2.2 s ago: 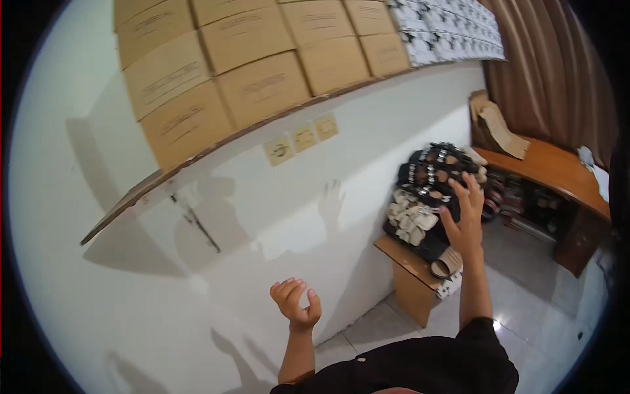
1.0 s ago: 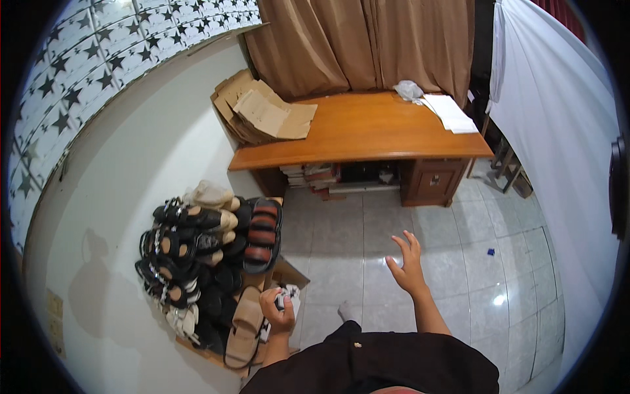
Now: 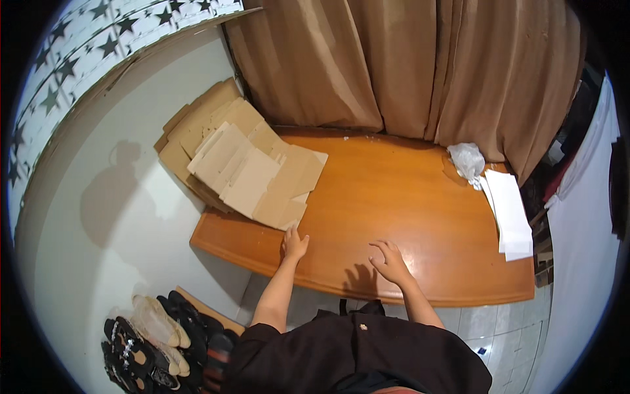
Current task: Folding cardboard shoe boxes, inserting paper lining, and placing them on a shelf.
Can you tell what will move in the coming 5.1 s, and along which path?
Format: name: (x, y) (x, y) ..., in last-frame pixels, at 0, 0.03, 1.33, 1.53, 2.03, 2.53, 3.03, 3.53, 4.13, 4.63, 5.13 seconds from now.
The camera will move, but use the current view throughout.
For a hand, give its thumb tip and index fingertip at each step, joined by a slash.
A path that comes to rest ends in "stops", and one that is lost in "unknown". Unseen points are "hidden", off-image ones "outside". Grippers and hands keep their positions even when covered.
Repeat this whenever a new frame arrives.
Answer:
brown cardboard shoe box: (258, 179) (257, 176) (395, 229) (396, 226) (398, 227) (392, 224) (373, 233) (379, 244) (385, 235) (387, 227) (394, 224)
left hand: (307, 239)/(294, 227) (307, 235)/(294, 223) (343, 261)/(349, 248) (353, 263)/(359, 246) (360, 234)/(360, 234) (321, 208)/(328, 213) (330, 211)/(336, 207) (350, 203)/(356, 205) (359, 192)/(363, 203) (330, 192)/(333, 192) (365, 222)/(371, 199)
right hand: (373, 260)/(374, 245) (374, 254)/(375, 240) (409, 266)/(420, 251) (412, 263)/(424, 246) (441, 267)/(449, 265) (457, 233)/(441, 235) (422, 225)/(415, 225) (434, 225)/(425, 228) (434, 230)/(429, 239) (455, 237)/(452, 234) (435, 238)/(436, 230)

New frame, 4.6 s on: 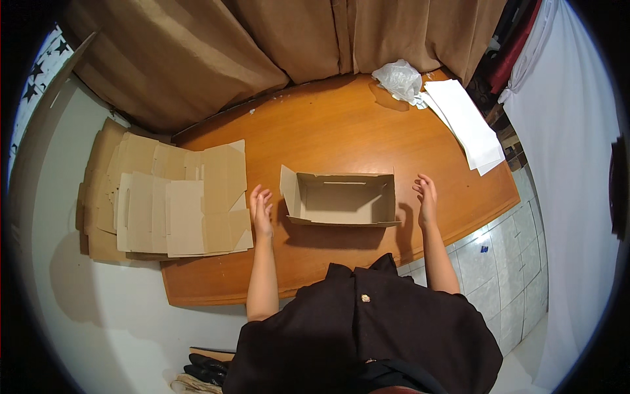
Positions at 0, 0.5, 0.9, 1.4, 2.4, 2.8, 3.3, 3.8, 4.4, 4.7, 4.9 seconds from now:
brown cardboard shoe box: (342, 199) (349, 198) (350, 197) (346, 194) (344, 189) (344, 187) (346, 188) (344, 192) (345, 192) (345, 192) (353, 167)
left hand: (261, 194)/(265, 187) (316, 214)/(310, 184) (319, 199)/(318, 175) (318, 196)/(308, 172) unknown
right hand: (422, 181)/(417, 177) (402, 196)/(399, 186) (407, 200)/(406, 188) (372, 213)/(375, 197) (372, 184)/(382, 166) (377, 176)/(389, 156) (379, 173)/(385, 159) (383, 171)/(383, 163) (372, 184)/(395, 162) (395, 165)/(390, 171) (425, 149)/(408, 155)

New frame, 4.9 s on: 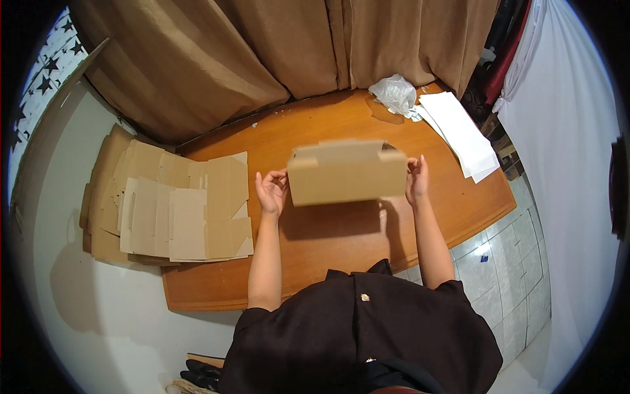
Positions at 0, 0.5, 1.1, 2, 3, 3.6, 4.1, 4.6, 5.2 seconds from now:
brown cardboard shoe box: (346, 174) (359, 198) (403, 183) (396, 188) (410, 171) stops
white lining paper sheet: (462, 135) (462, 135) (462, 135) (465, 132) (441, 161) (409, 187) (409, 187) (408, 199) (411, 192)
left hand: (262, 175)/(285, 170) (331, 229)/(317, 203) (380, 210)/(383, 188) (399, 223)/(399, 207) (417, 187)/(409, 191) (376, 216)/(368, 214) (412, 204)/(409, 193) (412, 214)/(402, 212) (403, 216)/(397, 216)
right hand: (417, 157)/(401, 164) (406, 207)/(407, 199) (438, 203)/(439, 188) (459, 172)/(463, 164) (441, 203)/(437, 196) (429, 208)/(423, 194) (435, 194)/(431, 183) (422, 142)/(422, 133) (427, 164)/(427, 155)

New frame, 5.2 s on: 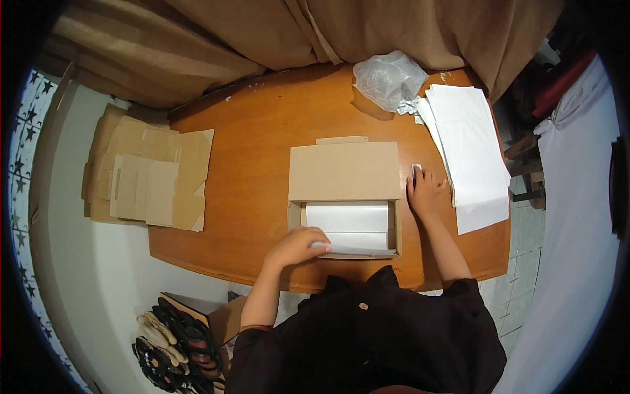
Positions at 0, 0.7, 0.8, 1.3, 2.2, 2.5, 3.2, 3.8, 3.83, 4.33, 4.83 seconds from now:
brown cardboard shoe box: (345, 205) (343, 209) (342, 211) (337, 217) (345, 207) (343, 232) (346, 232) (350, 223) (350, 222) (332, 224) (328, 226)
small silica gel packet: (416, 170) (419, 229) (420, 229) (349, 219) (340, 227) (340, 227) hidden hidden hidden hidden hidden
left hand: (328, 249)/(326, 245) (332, 218)/(330, 211) (332, 223)/(331, 219) (306, 237)/(305, 229) (323, 243)/(319, 222) (320, 243)/(291, 221) (319, 240)/(292, 220) (322, 242)/(312, 226) (322, 242)/(313, 225) (295, 225)/(285, 214) (325, 254)/(315, 241)
right hand: (411, 181)/(417, 169) (416, 233)/(423, 223) (418, 233)/(425, 223) (362, 217)/(375, 196) (397, 186)/(413, 164) (388, 218)/(414, 188) (368, 248)/(417, 217) (380, 251)/(390, 236) (382, 250)/(391, 236) (384, 237)/(393, 222) (385, 239)/(387, 228)

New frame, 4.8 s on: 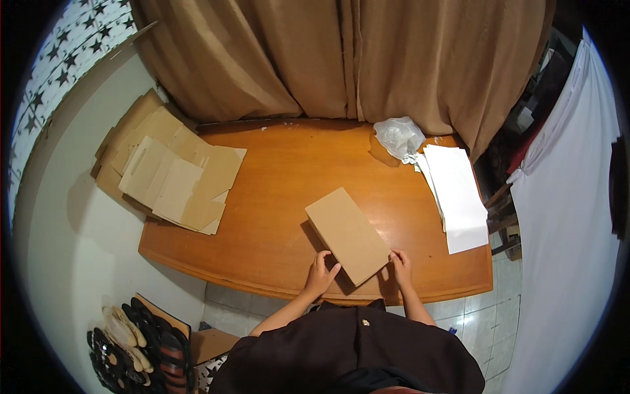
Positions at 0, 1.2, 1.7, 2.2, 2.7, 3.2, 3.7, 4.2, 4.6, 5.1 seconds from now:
brown cardboard shoe box: (348, 236) outside hidden hidden hidden hidden hidden hidden hidden hidden
left hand: (339, 265)/(329, 254) outside unknown
right hand: (390, 256)/(391, 249) outside outside unknown

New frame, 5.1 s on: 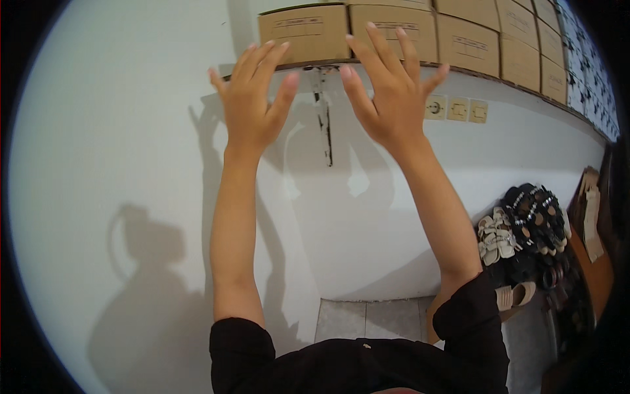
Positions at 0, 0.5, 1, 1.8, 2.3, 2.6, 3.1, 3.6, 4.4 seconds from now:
left hand: (302, 80)/(287, 54) (414, 223)/(406, 188) (494, 294)/(496, 273) (565, 298)/(563, 297) (582, 281)/(585, 272) (581, 286)/(583, 277) (584, 271)/(585, 262) (589, 251)/(586, 255) (592, 250)/(590, 259)
right hand: (348, 76)/(358, 48) (511, 247)/(531, 229) (535, 356)/(555, 356) unknown

